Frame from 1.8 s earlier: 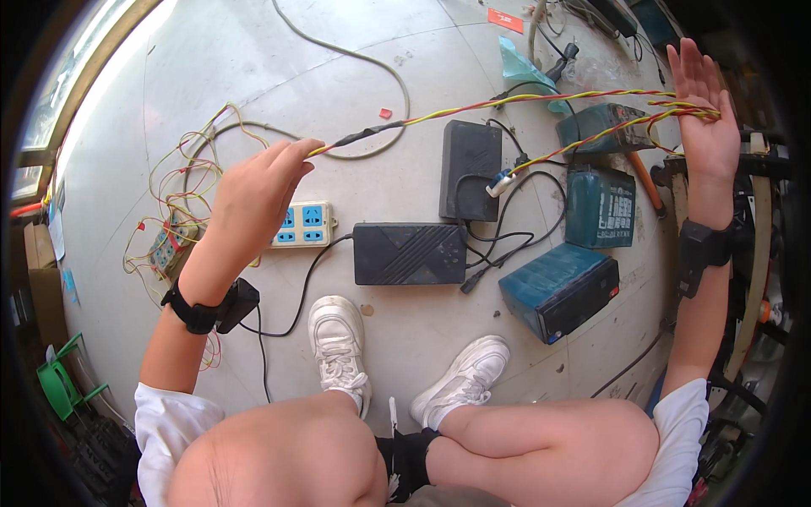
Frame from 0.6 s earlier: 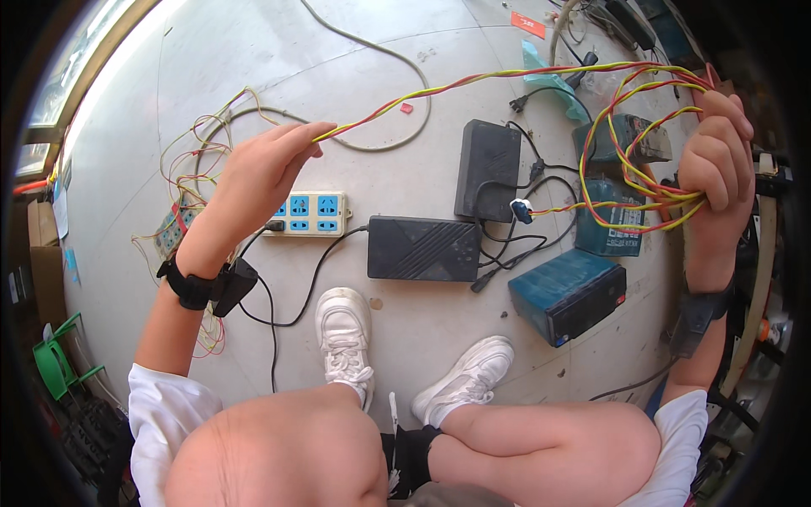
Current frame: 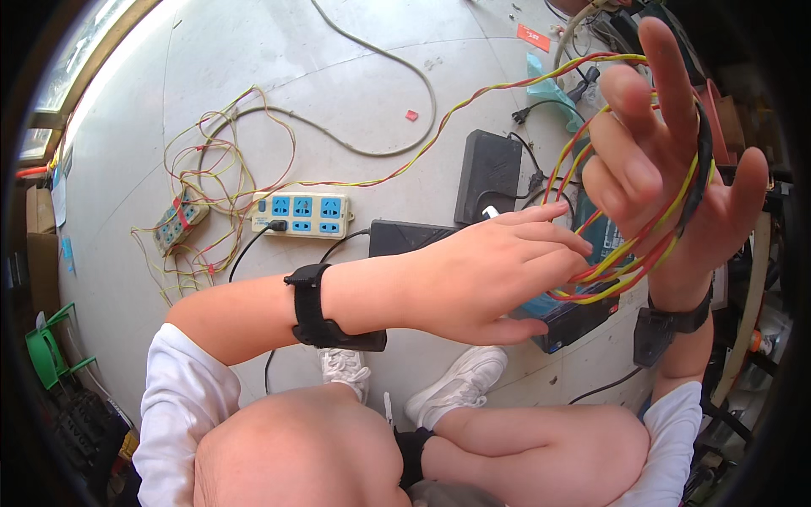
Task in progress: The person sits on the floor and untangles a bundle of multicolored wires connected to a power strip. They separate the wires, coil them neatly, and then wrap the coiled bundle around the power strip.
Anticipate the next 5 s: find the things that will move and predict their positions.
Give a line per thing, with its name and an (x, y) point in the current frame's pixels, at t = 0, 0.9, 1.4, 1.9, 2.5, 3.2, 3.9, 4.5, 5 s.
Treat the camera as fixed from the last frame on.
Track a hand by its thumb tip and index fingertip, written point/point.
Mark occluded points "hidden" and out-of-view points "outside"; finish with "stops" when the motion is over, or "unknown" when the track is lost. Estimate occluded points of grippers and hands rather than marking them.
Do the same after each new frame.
red and yellow twisted wire: (634, 241) (689, 166) (581, 242) (639, 173) (616, 160) (616, 169) (677, 154) (667, 154) (668, 160)
left hand: (540, 318)/(586, 272) (445, 196)/(453, 171) (545, 199)/(553, 175) (425, 168)/(423, 160) (462, 237)/(493, 219) (434, 186)/(435, 142) (353, 146)/(357, 139) (378, 158)/(361, 141) (369, 133)/(371, 124)

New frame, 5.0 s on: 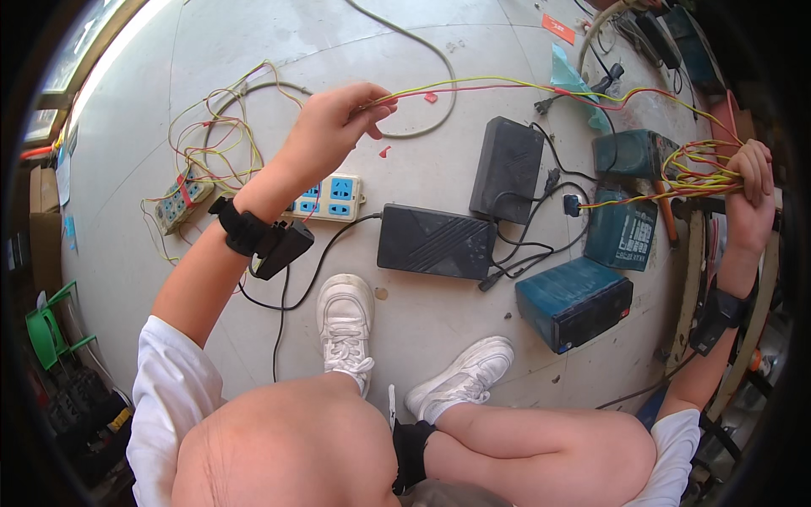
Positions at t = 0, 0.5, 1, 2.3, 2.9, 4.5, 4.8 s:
red and yellow twisted wire: (697, 167) (732, 171) (581, 197) (674, 180) (658, 198) (592, 183) (583, 184)
left hand: (387, 112)/(389, 103) (414, 161)/(412, 148) (522, 75)/(501, 61) (309, 119)/(316, 117) (510, 160)/(511, 159) (545, 212)/(521, 165) (509, 175)/(506, 168)

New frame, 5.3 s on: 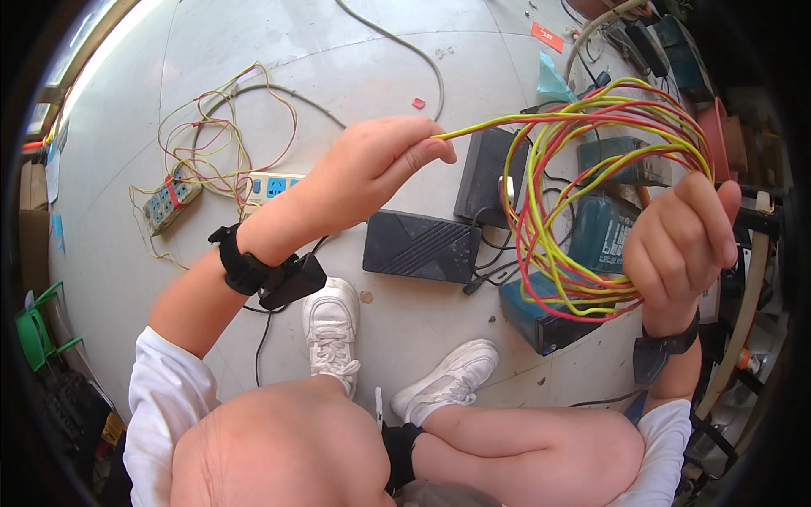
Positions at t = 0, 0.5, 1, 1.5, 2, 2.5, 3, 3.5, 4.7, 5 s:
red and yellow twisted wire: (596, 190) (686, 163) (541, 189) (527, 215) (556, 200) (625, 157) (519, 159) (538, 198) (507, 244) (580, 193)
left hand: (444, 151)/(442, 158) (400, 235)/(424, 219) (455, 248)/(442, 226) (448, 213)/(422, 211) (374, 133)/(369, 137) (337, 163)/(337, 155) (462, 237)/(481, 219) (354, 137)/(339, 139) (393, 178)/(374, 166) (348, 170)/(352, 177)
right hand: (725, 175)/(721, 257) (733, 139)/(724, 84) (501, 207)/(465, 207) (534, 237)/(555, 273) (662, 171)/(667, 249) (708, 132)/(713, 143) (503, 171)/(464, 149) (619, 166)/(629, 232) (566, 219)/(580, 283) (667, 158)/(674, 196)

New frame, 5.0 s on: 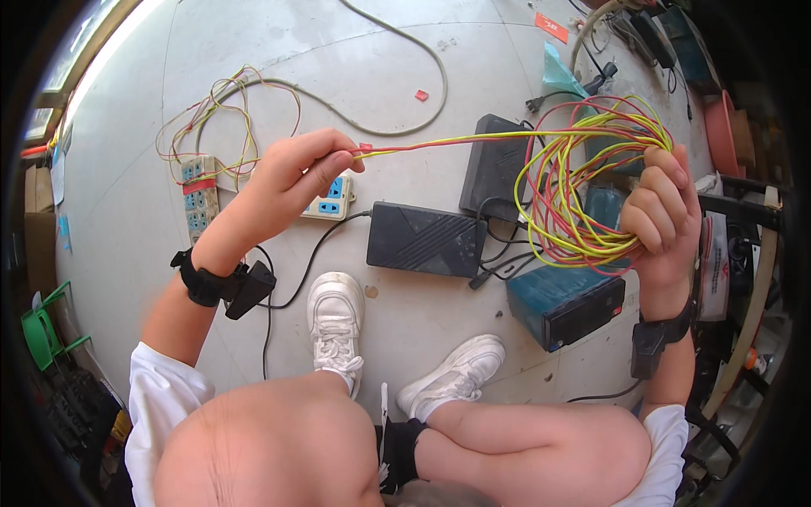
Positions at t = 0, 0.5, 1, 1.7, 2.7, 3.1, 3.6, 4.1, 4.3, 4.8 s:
red and yellow twisted wire: (585, 184) (624, 158) (476, 183) (523, 165) (458, 247) (625, 158) hidden hidden hidden hidden
left hand: (348, 164)/(352, 170) (399, 278)/(411, 268) (462, 264)/(461, 230) (262, 213)/(251, 214) (414, 243)/(395, 210) (332, 185)/(324, 177) (169, 334)/(159, 327) unknown
right hand: (676, 149)/(684, 188) (673, 123)/(665, 132) (459, 188)/(437, 226) (613, 126)/(621, 171) (494, 211)/(516, 288) (709, 152)/(712, 182) unknown

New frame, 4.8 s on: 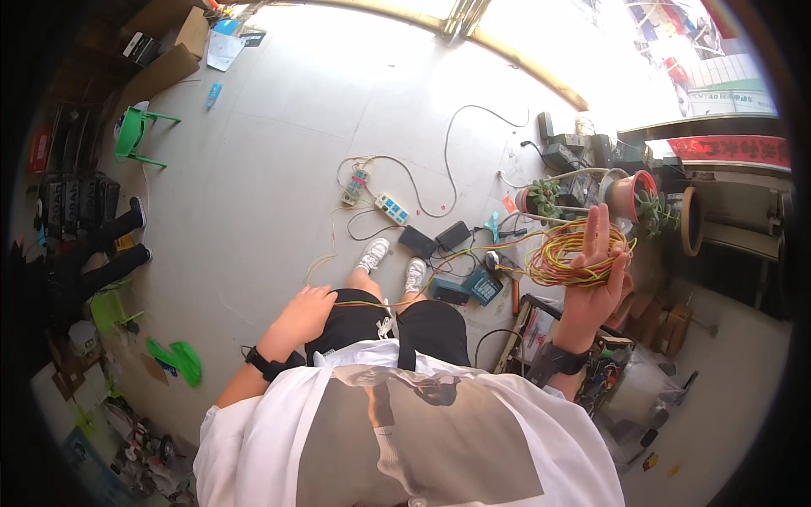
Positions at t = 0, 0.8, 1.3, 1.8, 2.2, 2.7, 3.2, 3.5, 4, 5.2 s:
red and yellow twisted wire: (570, 256) (617, 245) (473, 267) (441, 310) (484, 295) (633, 297) (512, 294) (472, 327) (468, 389) (462, 344)
left hand: (330, 315)/(340, 296) (396, 301)/(390, 301) (457, 316)/(453, 315) (404, 271)/(383, 276) (371, 266)/(358, 276) (383, 279)/(378, 281) (484, 332)/(487, 324) (479, 317)/(478, 297) (480, 230)/(467, 221) (468, 333)/(473, 320)
right hand: (626, 254)/(616, 243) (669, 226)/(666, 211) (468, 272)/(455, 264) (463, 297)/(467, 316) (531, 269)/(533, 295) (676, 286)/(680, 276) (505, 292)/(491, 291) (490, 328)/(465, 345) (484, 412)/(459, 422) (473, 340)/(455, 332)

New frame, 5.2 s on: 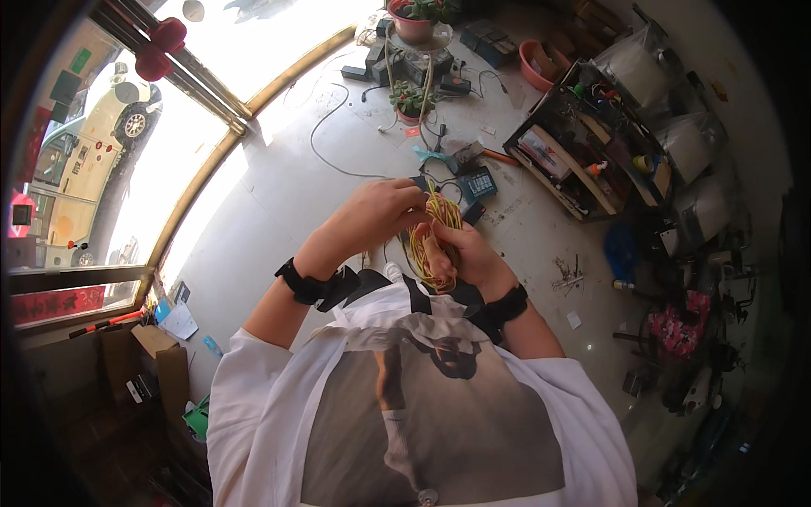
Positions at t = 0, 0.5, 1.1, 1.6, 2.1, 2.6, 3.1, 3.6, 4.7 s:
red and yellow twisted wire: (437, 228) (474, 228) (662, 287) (672, 277) (623, 267) (664, 292) (707, 337) (630, 290) (644, 297)
old beige power strip with red tape: hidden (360, 250) (401, 248) (432, 246) (468, 261) (501, 274) (483, 259) hidden (580, 228)
left hand: (424, 219)/(417, 210) (394, 158)/(385, 158) (452, 251)/(440, 253) (498, 264)/(494, 261) (615, 270)/(615, 255) (605, 263)/(593, 263) (568, 285)/(565, 282) (618, 292)/(620, 280) (631, 247)/(648, 230)
right hand: (440, 217)/(424, 230) (493, 227)/(500, 256) (730, 290)/(720, 309) (699, 282)/(697, 277) (621, 265)/(610, 283) (707, 295)/(696, 317) (734, 350)/(731, 349) (631, 287)/(620, 295) (634, 309)/(637, 321)

